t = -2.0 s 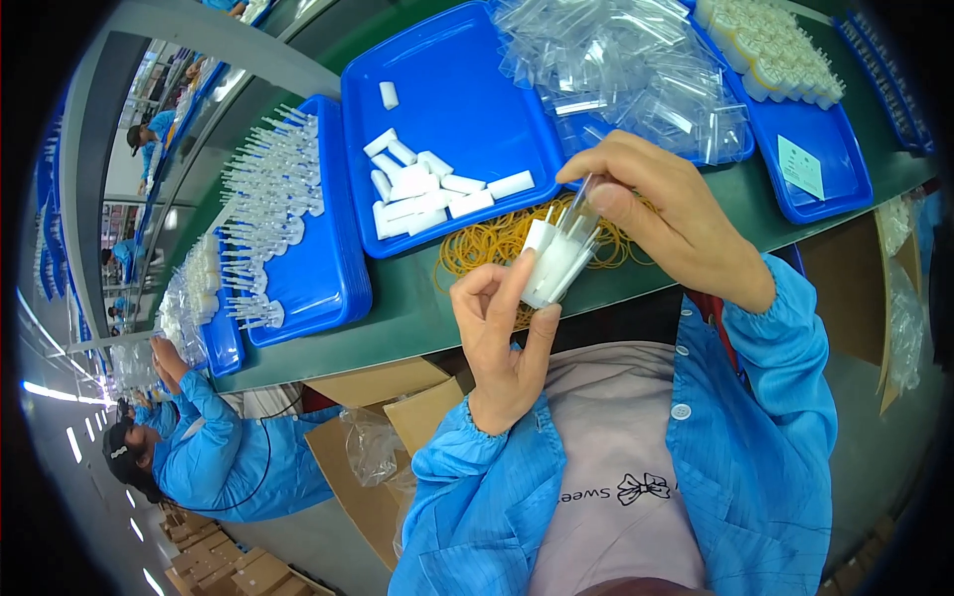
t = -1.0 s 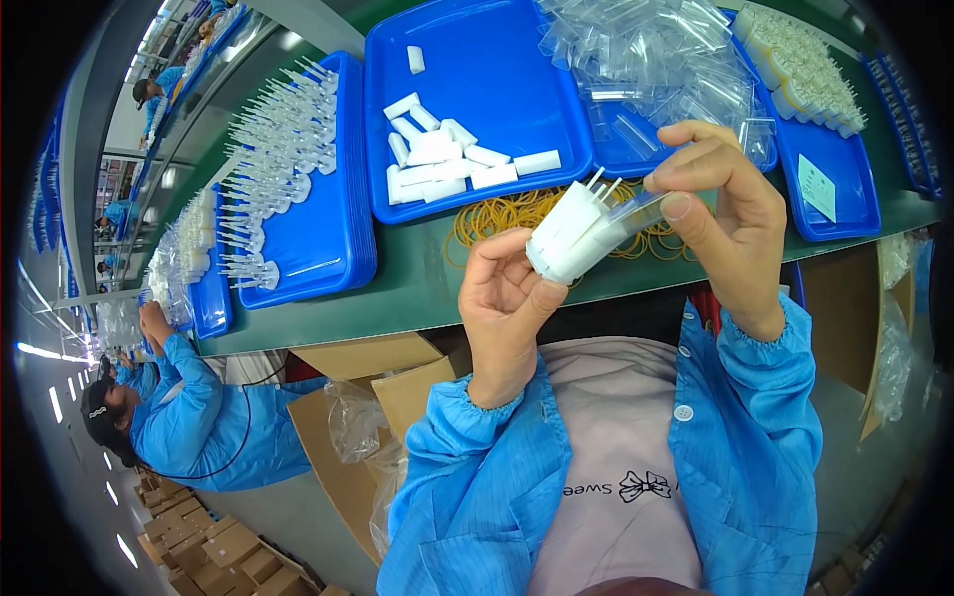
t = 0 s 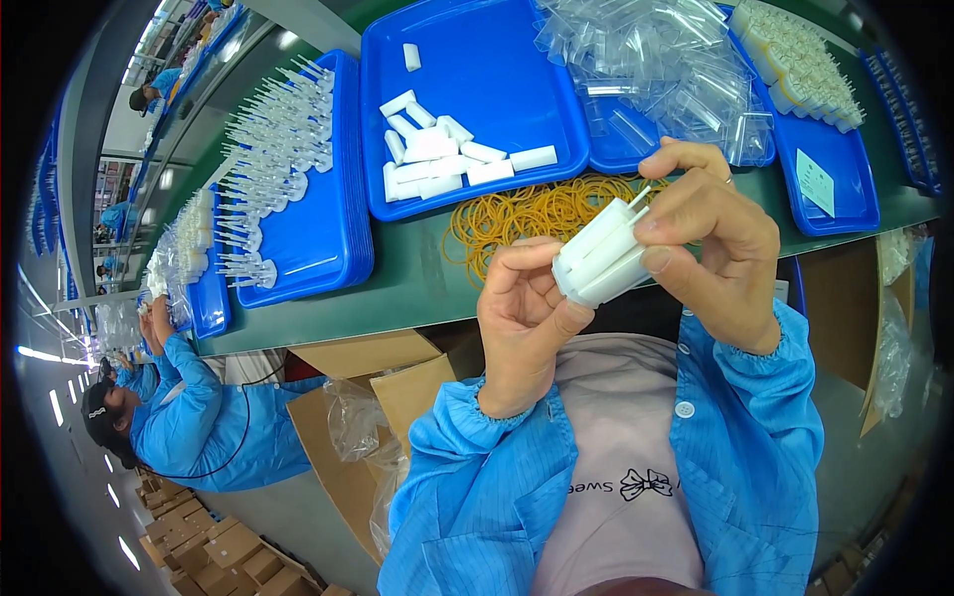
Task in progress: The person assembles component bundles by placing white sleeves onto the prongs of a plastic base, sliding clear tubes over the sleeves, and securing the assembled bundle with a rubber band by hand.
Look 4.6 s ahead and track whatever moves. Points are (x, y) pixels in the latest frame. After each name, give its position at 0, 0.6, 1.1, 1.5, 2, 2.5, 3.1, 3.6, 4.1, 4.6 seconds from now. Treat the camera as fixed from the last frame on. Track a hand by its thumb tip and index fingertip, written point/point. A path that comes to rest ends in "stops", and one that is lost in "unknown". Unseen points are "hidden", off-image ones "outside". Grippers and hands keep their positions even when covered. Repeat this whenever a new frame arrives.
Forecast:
bundle of white sleeves on a pronged base: (602, 255) (561, 230) (564, 240) (581, 254) (598, 256) (612, 257) (597, 254) (588, 243) (586, 256) (609, 303)
clear plastic tube: (632, 130) (652, 154) (672, 181) (688, 206) (671, 219) (670, 219) (652, 213) (657, 218) (650, 253) (634, 324)
left hand: (593, 305)/(556, 246) (539, 276)/(516, 219) (556, 290)/(518, 233) (582, 302)/(525, 242) (590, 304)/(552, 251) (598, 306)/(584, 250) (594, 297)/(580, 249) (576, 289)/(521, 224) (565, 300)/(531, 245) (584, 364)/(537, 302)
right hand: (642, 253)/(649, 243) (627, 137)/(617, 98) (632, 141)/(621, 92) (700, 168)/(687, 167) (683, 171)/(669, 184) (662, 168)/(657, 182) (641, 182)/(643, 195) (670, 215)/(663, 191) (679, 252)/(679, 234) (662, 332)/(670, 317)

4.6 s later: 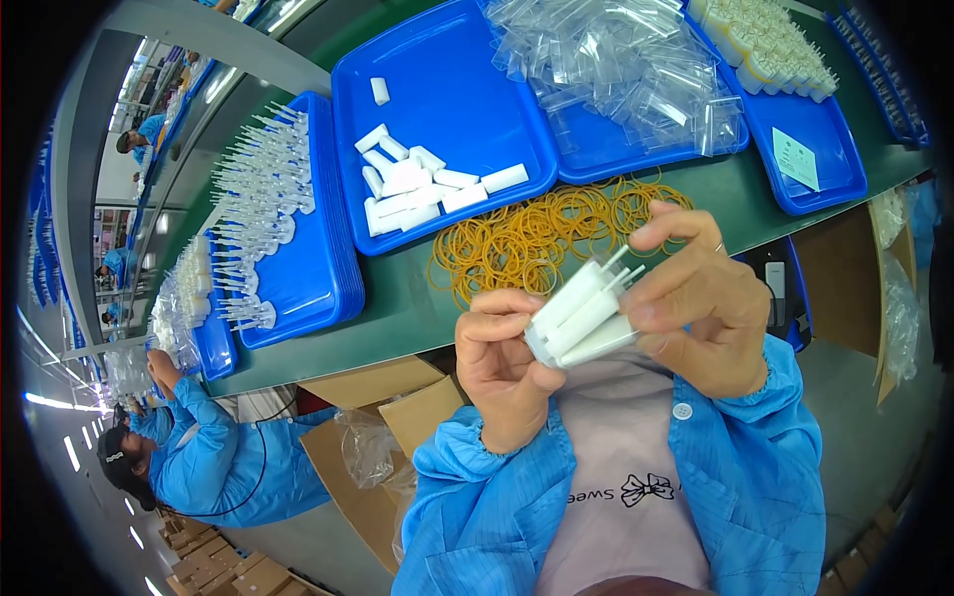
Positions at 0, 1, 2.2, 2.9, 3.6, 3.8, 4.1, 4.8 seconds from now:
bundle of white sleeves on a pronged base: (581, 317) (553, 281) (531, 266) (546, 269) (549, 276) (550, 274) (547, 268) (583, 262)
clear plastic tube: (604, 337) (569, 295) hidden hidden hidden hidden hidden hidden
clear plastic tube: hidden hidden (592, 197) (594, 225) (597, 241) (589, 245) (586, 231) (612, 235)
left hand: (563, 379)/(514, 323) (541, 328)/(509, 262) (535, 310)/(484, 264) (553, 315)/(512, 273) (556, 313)/(544, 291) (557, 315)/(547, 285) (557, 308)/(536, 278) (593, 307)/(530, 240)
right hand: (637, 339)/(643, 325) (591, 276)/(589, 262) (605, 190)/(591, 137) (584, 226)/(602, 186) (580, 202)/(610, 207) (573, 233)/(614, 225) (580, 227)/(590, 219) (621, 225)/(623, 205)

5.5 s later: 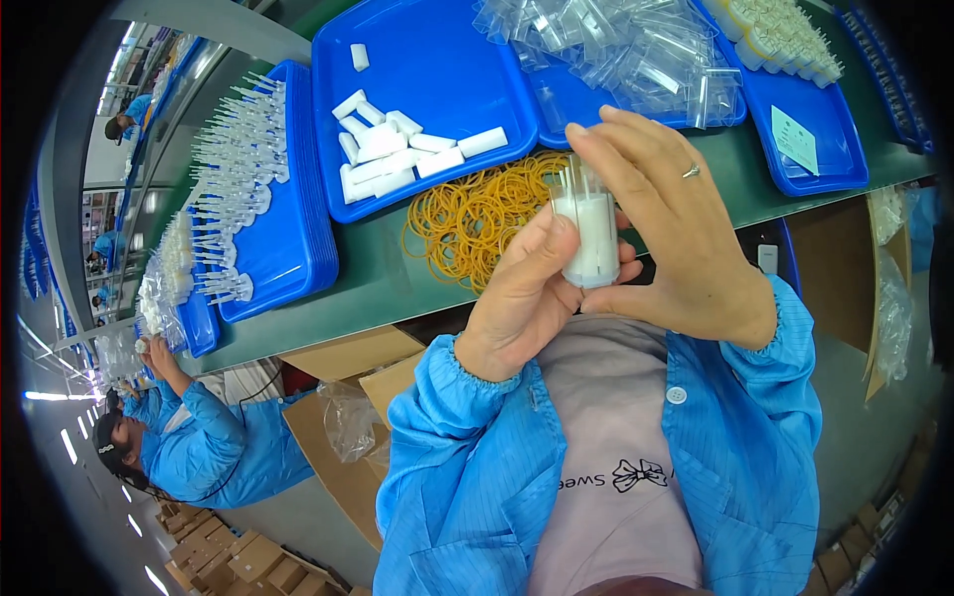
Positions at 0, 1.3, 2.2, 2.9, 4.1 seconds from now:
bundle of white sleeves on a pronged base: (587, 235) (590, 284) (596, 295) (584, 291) (589, 319)
clear plastic tube: hidden hidden (609, 223) (602, 241) (599, 298)
left hand: (554, 211)/(598, 193) (619, 320)/(625, 274) (589, 319)/(635, 227) (564, 284)/(617, 232) (594, 336)/(618, 285)
right hand: (600, 290)/(576, 141) (575, 237)/(603, 219) (593, 178)/(613, 172) (587, 200)/(612, 196) (593, 275)/(613, 252)

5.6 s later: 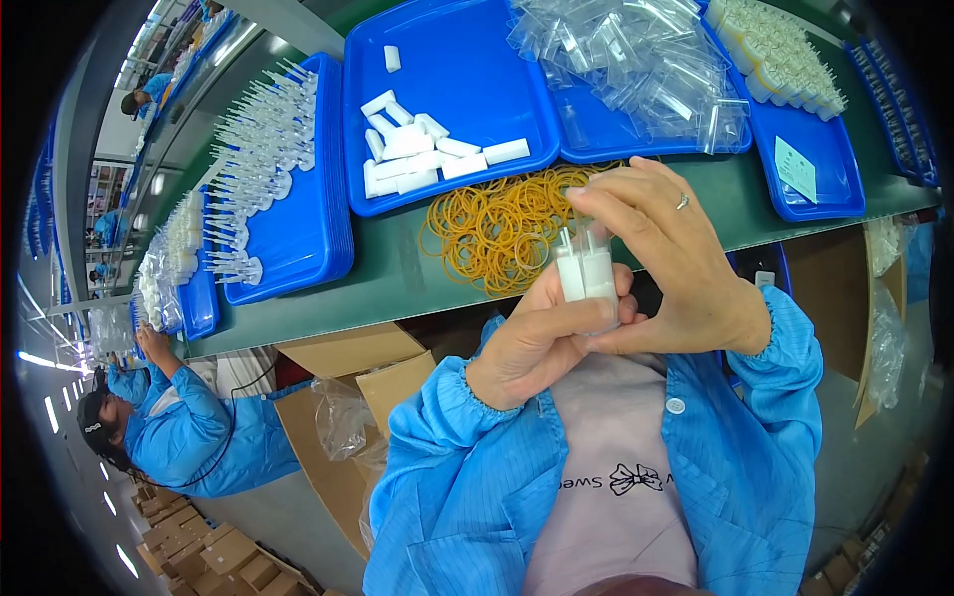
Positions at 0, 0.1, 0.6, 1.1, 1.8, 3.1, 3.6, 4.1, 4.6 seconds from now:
bundle of white sleeves on a pronged base: (587, 282) (590, 279) (574, 291) (477, 281) (543, 267) (504, 284) (601, 298) (589, 278) (583, 281)
yellow rubber band: hidden hidden hidden hidden (603, 173) (666, 218) (642, 235) (614, 255) (582, 277)
left hand: (603, 296)/(619, 262) (612, 306)/(625, 264) (573, 278)/(618, 247) (477, 268)/(488, 227) (595, 284)/(538, 190) (419, 224)/(538, 241) (592, 290)/(585, 188) (597, 294)/(585, 205) (587, 313)/(534, 195)
right hand: (603, 329)/(579, 197) (601, 322)/(581, 205) (586, 330)/(573, 245) (597, 198)/(592, 172) (595, 169)/(601, 168) (744, 271)/(739, 192) (591, 310)/(579, 273) (614, 306)/(571, 277) (611, 339)/(600, 212)

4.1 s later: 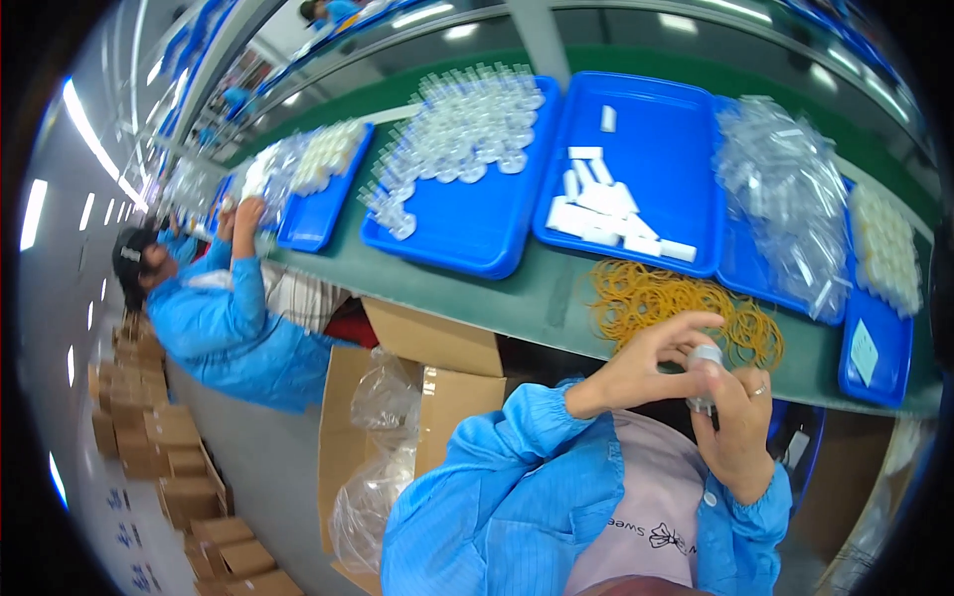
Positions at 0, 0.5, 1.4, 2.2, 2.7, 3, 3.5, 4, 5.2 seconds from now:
bundle of white sleeves on a pronged base: (704, 375) (706, 374) (733, 355) (730, 355) (739, 369) (744, 369) (755, 375) (895, 335) (909, 321)
yellow rubber band: (730, 366) (707, 372) (735, 350) (733, 348) (737, 347) hidden hidden hidden hidden
left hand: (704, 390)/(720, 320) (696, 400)/(697, 296) (710, 392)/(704, 283) (709, 379)/(702, 286) (725, 377)/(726, 305) (729, 320)/(738, 309) (756, 341)/(749, 326) (657, 303)/(654, 252) (422, 246)/(442, 225)
right hand: (707, 405)/(704, 367) (712, 423)/(735, 330) (748, 386)/(745, 326) (723, 395)/(745, 323) (712, 388)/(759, 331) (719, 388)/(758, 330) (727, 394)/(771, 329) (892, 333)/(907, 324) unknown

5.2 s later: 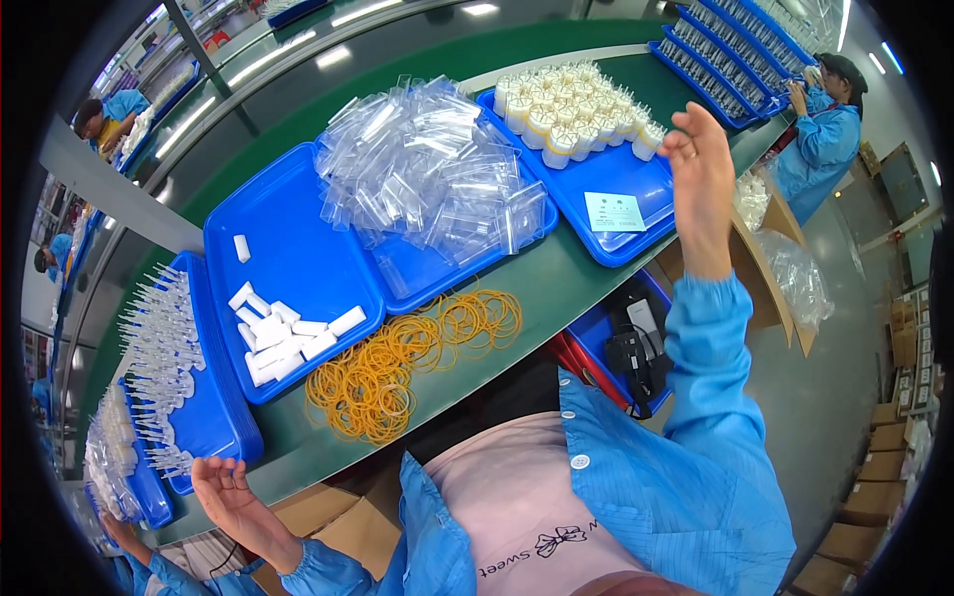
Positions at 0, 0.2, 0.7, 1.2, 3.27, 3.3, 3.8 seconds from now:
white pronged plastic base: hidden hidden hidden hidden (320, 440) (334, 444) (369, 427)
handful of white sleeves: hidden hidden hidden hidden (377, 325) (396, 323) (428, 333)
left hand: (198, 485)/(198, 455) (199, 489)/(202, 459) (207, 497)/(214, 474) (204, 510)/(203, 484) (326, 442)/(304, 419) (344, 451)/(321, 427) (379, 437)/(355, 426)
right hand: (716, 131)/(689, 111) (818, 338)/(763, 402) (762, 509)/(682, 581) (501, 462)/(414, 476) (406, 310)/(368, 318) (431, 315)/(394, 322) (479, 332)/(417, 323)

